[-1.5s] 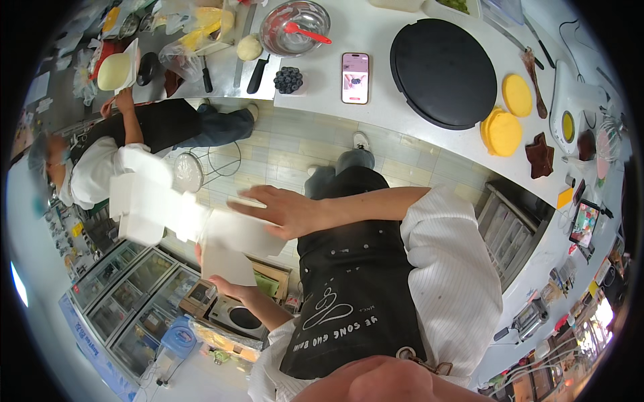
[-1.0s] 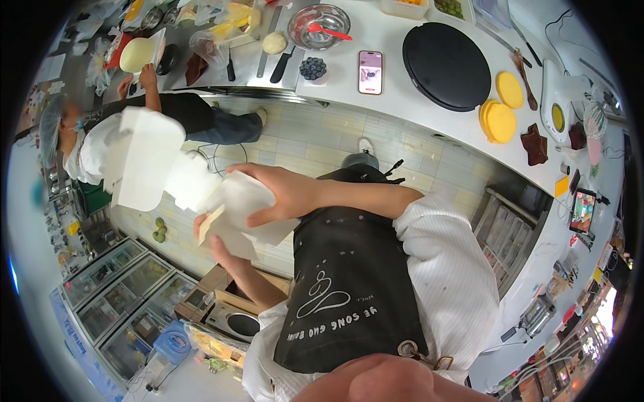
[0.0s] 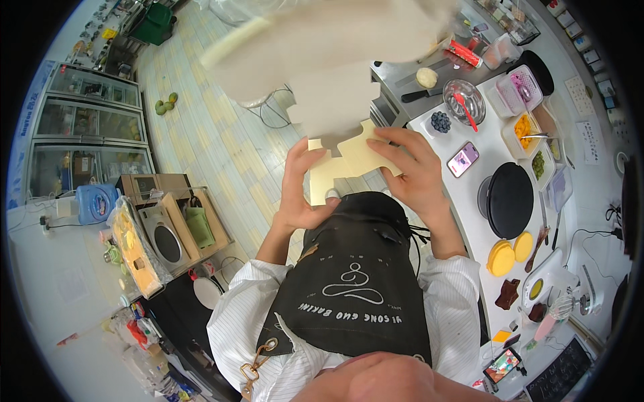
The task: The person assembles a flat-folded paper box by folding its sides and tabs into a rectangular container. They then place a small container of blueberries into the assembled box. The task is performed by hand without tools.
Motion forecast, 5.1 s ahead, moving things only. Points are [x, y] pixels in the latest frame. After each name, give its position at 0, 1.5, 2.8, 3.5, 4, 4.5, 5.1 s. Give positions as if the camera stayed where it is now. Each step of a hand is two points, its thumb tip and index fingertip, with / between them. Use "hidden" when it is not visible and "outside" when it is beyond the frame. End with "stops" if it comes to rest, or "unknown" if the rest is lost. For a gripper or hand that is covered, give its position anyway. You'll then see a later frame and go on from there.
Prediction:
pale yellow and white paper box: [332, 100] [339, 136] [320, 163] [352, 170] [372, 184] [354, 192] [329, 187]
left hand: [337, 199]/[323, 151] [270, 160]/[276, 154] [316, 159]/[319, 148] [301, 153]/[307, 140] [356, 164]/[378, 116] [358, 173]/[376, 149] [286, 151]/[283, 167]
right hand: [385, 158]/[375, 133] [400, 134]/[409, 109] [331, 167]/[343, 155] [393, 122]/[389, 98] [385, 154]/[379, 142] [378, 156]/[368, 148] [353, 189]/[349, 162]

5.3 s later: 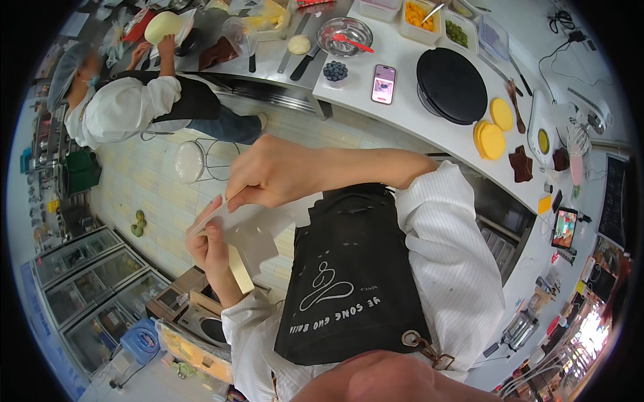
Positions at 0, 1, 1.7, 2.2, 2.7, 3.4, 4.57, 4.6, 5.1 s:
pale yellow and white paper box: [257, 226] [246, 169] [244, 182] [267, 194] [258, 196] [263, 201] [266, 193] [267, 191] [282, 208]
left hand: [210, 219]/[213, 200] [197, 194]/[192, 185] [228, 207]/[219, 190] [251, 237]/[235, 201] [221, 220]/[229, 210] [203, 180]/[207, 180] [209, 185]/[215, 174] [208, 186]/[215, 173] [246, 217]/[267, 173]
right hand: [239, 210]/[235, 206] [262, 107]/[264, 86] [241, 170]/[228, 138] [250, 184]/[246, 169] [240, 191]/[249, 178] [240, 191]/[240, 173] [267, 174]/[246, 135] [271, 178]/[248, 138] [272, 189]/[250, 173]

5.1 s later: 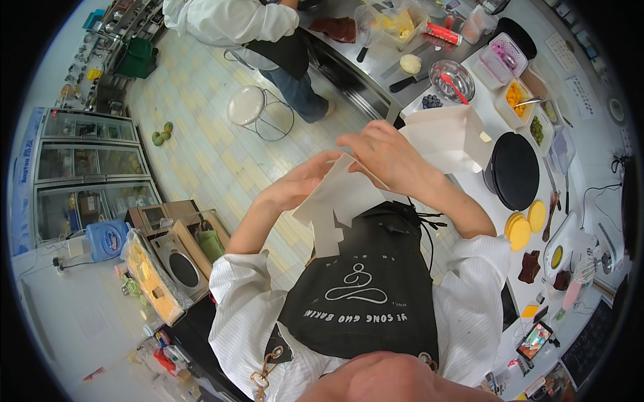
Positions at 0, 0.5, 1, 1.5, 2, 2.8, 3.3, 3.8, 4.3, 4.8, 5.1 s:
pale yellow and white paper box: [352, 191] [355, 169] [367, 116] [382, 159] [376, 140] [371, 129] [390, 130] [444, 146] [502, 158] [544, 183] [545, 187]
left hand: [324, 180]/[351, 154] [320, 165]/[324, 153] [306, 159]/[299, 142] [353, 194]/[348, 157] [360, 205]/[365, 162] [351, 202]/[356, 168] [360, 205]/[364, 172] [415, 163]/[423, 135] [479, 233]/[499, 196] [516, 226]/[531, 209] [518, 153]/[530, 155]
right hand: [351, 170]/[342, 144] [353, 145]/[355, 111] [403, 167]/[403, 142] [401, 164]/[391, 159] [386, 162]/[388, 171] [411, 199]/[407, 177] [410, 179]/[402, 162] [448, 219]/[480, 183] [511, 234]/[524, 223] [548, 234]/[559, 208] [551, 221]/[548, 216]

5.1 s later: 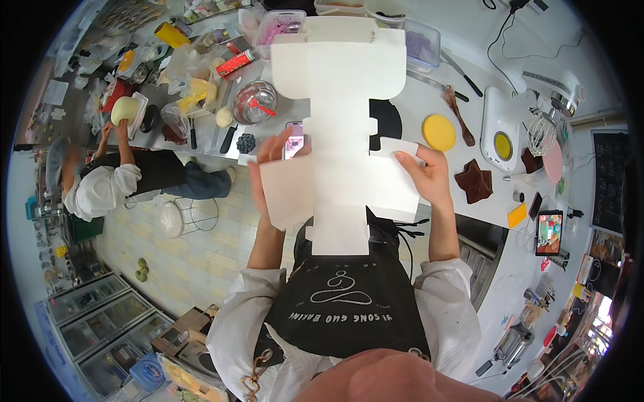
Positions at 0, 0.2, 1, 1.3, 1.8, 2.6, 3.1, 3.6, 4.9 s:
pale yellow and white paper box: [340, 141] [346, 143] [340, 172] [357, 184] [373, 189] [375, 185] [369, 186] [392, 156] [346, 142]
left hand: [251, 164]/[288, 136] [254, 133]/[292, 114] [315, 158]/[322, 162] [332, 166]/[337, 168] [349, 169]/[356, 176] [347, 169]/[356, 176] [327, 222]/[333, 166] [353, 200]/[348, 143] [324, 206]/[324, 172]
right hand: [397, 157]/[393, 154] [401, 165]/[395, 158] [397, 184]/[384, 177] [389, 175]/[389, 162] [387, 172]/[382, 160] [384, 159]/[380, 154] [391, 162]/[392, 149] [435, 145]/[415, 141] [385, 183]/[374, 175]

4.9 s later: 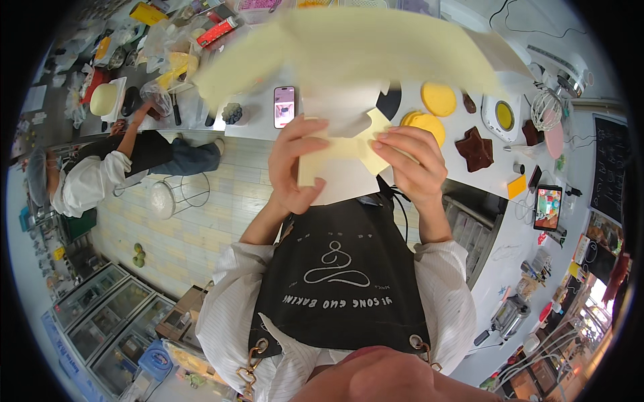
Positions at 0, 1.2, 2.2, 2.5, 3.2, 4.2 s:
pale yellow and white paper box: [344, 106] [337, 142] [348, 118] [350, 136] [356, 134] [362, 120]
left hand: [323, 178]/[321, 140] [314, 176]/[325, 160] [320, 169]/[333, 151] [320, 171]/[330, 148] [323, 161]/[337, 137] [338, 156]/[342, 142]
right hand: [389, 151]/[378, 142] [378, 155]/[382, 144] [366, 145]/[368, 145] [366, 144]/[362, 131] [362, 147]/[360, 131] [371, 132]/[362, 127]

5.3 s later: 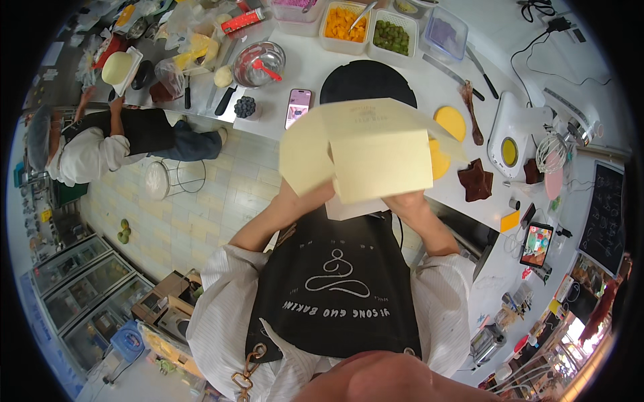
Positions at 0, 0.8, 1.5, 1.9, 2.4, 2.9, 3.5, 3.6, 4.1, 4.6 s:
pale yellow and white paper box: [364, 156] [375, 138] [319, 131] [319, 157] [356, 178] [299, 180] [237, 156] [231, 151] [277, 160] [310, 151]
left hand: [345, 176]/[343, 148] [368, 180]/[369, 150] [315, 189]/[280, 154] [316, 223]/[350, 164] [332, 237]/[349, 184] [277, 231]/[307, 159] [230, 208]/[279, 162] [228, 204]/[276, 158] [253, 205]/[283, 144] [276, 188]/[308, 150]
right hand: [376, 168]/[373, 159] [388, 156]/[385, 152] [368, 167]/[365, 165] [359, 196]/[361, 193] [372, 209]/[371, 206] [330, 234]/[336, 230] [277, 213]/[279, 182] [268, 213]/[270, 176] [284, 213]/[287, 186] [317, 195]/[320, 173]

